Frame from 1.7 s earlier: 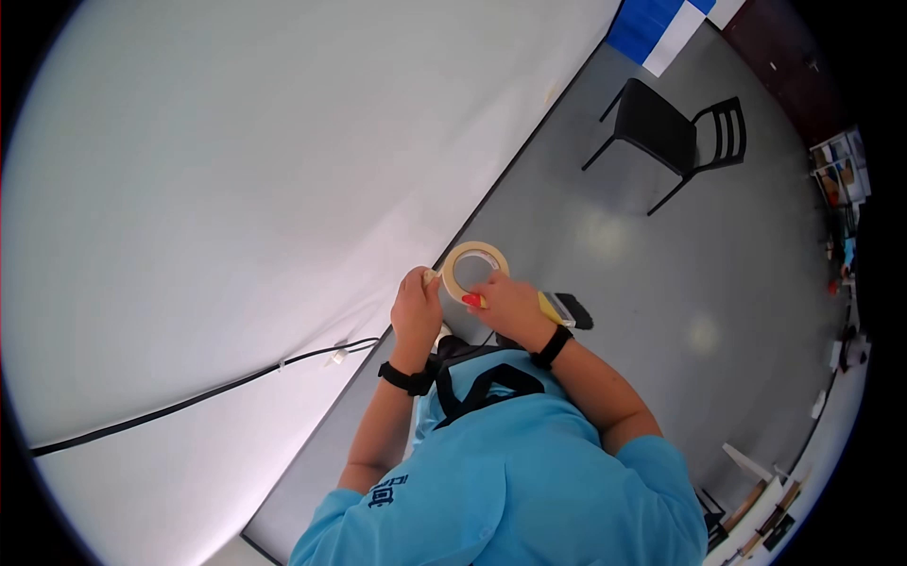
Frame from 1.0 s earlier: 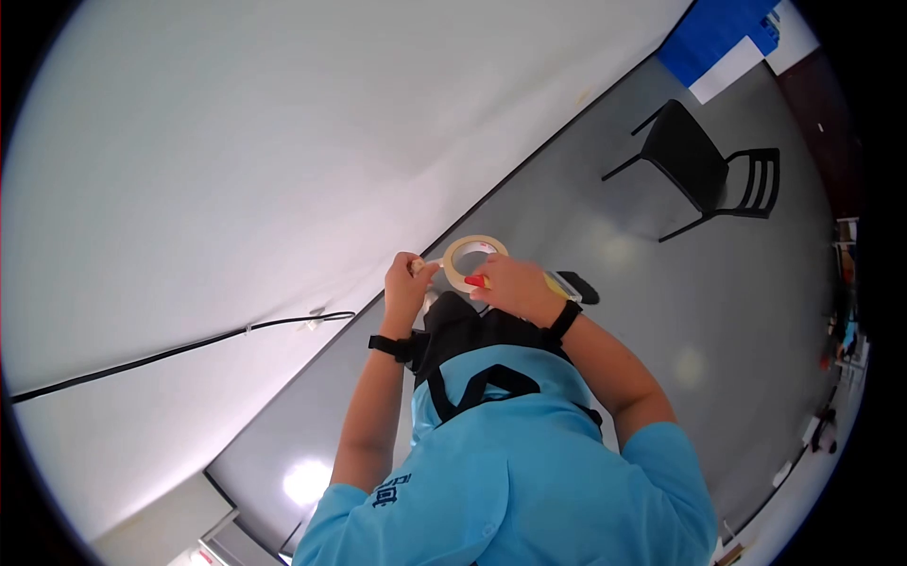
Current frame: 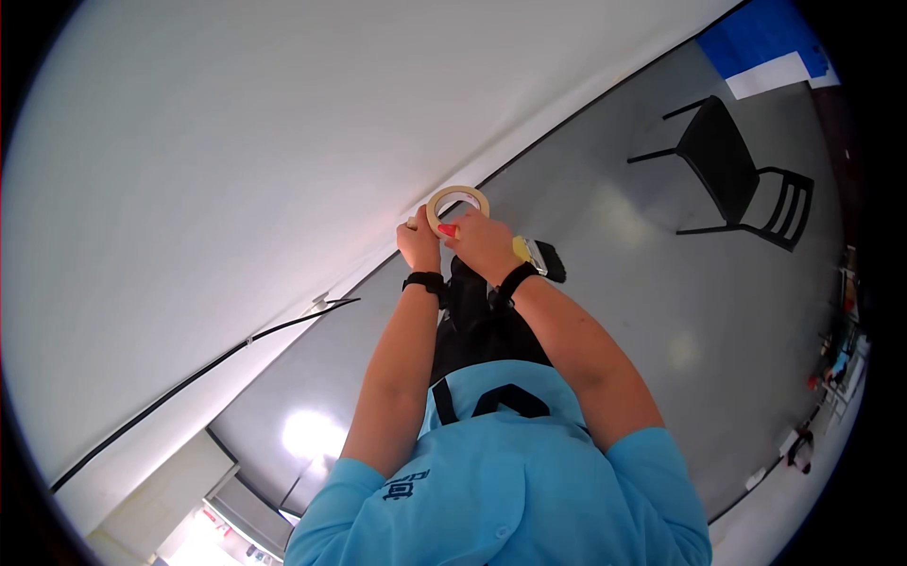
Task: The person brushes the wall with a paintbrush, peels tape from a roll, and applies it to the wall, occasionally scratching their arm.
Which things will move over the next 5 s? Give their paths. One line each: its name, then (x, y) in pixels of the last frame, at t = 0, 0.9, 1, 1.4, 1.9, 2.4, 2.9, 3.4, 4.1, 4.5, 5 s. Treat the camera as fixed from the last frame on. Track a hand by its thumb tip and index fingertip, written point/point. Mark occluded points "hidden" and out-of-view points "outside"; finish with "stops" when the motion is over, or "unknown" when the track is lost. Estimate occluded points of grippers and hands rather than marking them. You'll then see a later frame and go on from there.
roll of masking tape: (458, 212) (481, 229) (502, 233) (571, 257) (622, 297) (584, 346) (568, 357) (562, 379) (544, 400) (534, 395) (527, 396)
yellow paintbrush with red handle tip: (516, 249) (543, 269) (562, 277) (610, 298) (650, 329) (630, 372) (624, 384) (624, 408) (606, 444) (597, 438) (588, 439)
left hand: (424, 204)/(419, 223) (444, 220)/(436, 232) (460, 227)/(440, 237) (507, 262)/(491, 253) (525, 309)/(546, 308) (462, 366)/(470, 381) (455, 385)/(478, 394) (453, 394)/(477, 388) (464, 397)/(461, 364) (457, 387)/(460, 356) (455, 382)/(459, 355)
right hand: (448, 242)/(456, 232) (475, 260)/(482, 250) (496, 268)/(501, 251) (559, 298)/(565, 282) (600, 332)/(604, 324) (570, 379)/(572, 375) (563, 394)/(560, 390) (555, 420)/(553, 418) (530, 452)/(542, 439) (515, 452)/(529, 430) (509, 449)/(525, 421)

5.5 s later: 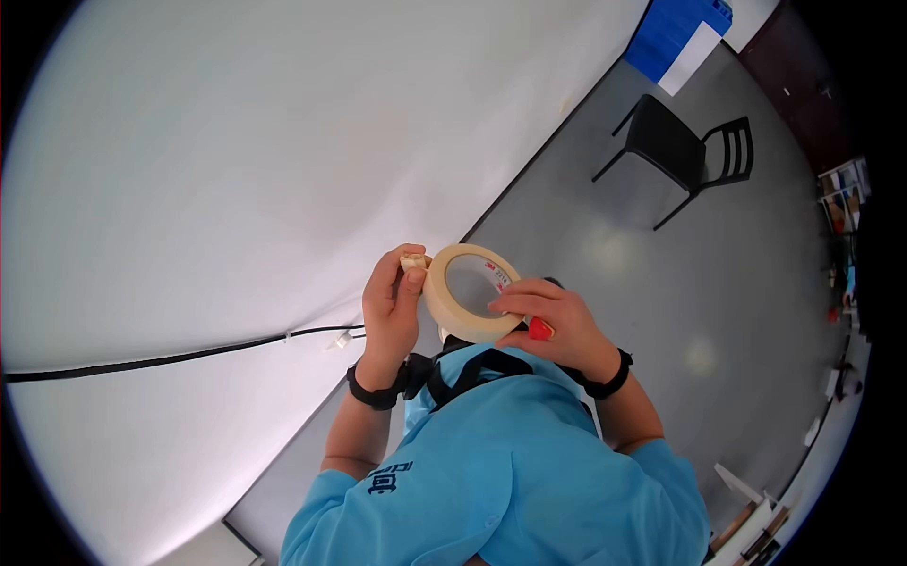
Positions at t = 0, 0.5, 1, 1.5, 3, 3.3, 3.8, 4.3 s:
roll of masking tape: (473, 291) (469, 325) (470, 328) (472, 324) (481, 331) (480, 331) (473, 332) (469, 330)
left hand: (417, 267)/(422, 252) (423, 271)/(442, 268) (430, 277)/(447, 272) (438, 282)/(439, 270) (415, 291)/(420, 264) (423, 301)/(419, 266) (424, 298)/(417, 270) (421, 296)/(414, 277)
right hand: (500, 346)/(496, 309) (503, 382)/(494, 339) (504, 389)/(501, 347) (494, 383)/(499, 344) (515, 394)/(512, 352) (516, 396)/(513, 350) (511, 390)/(507, 348) (502, 386)/(497, 347)

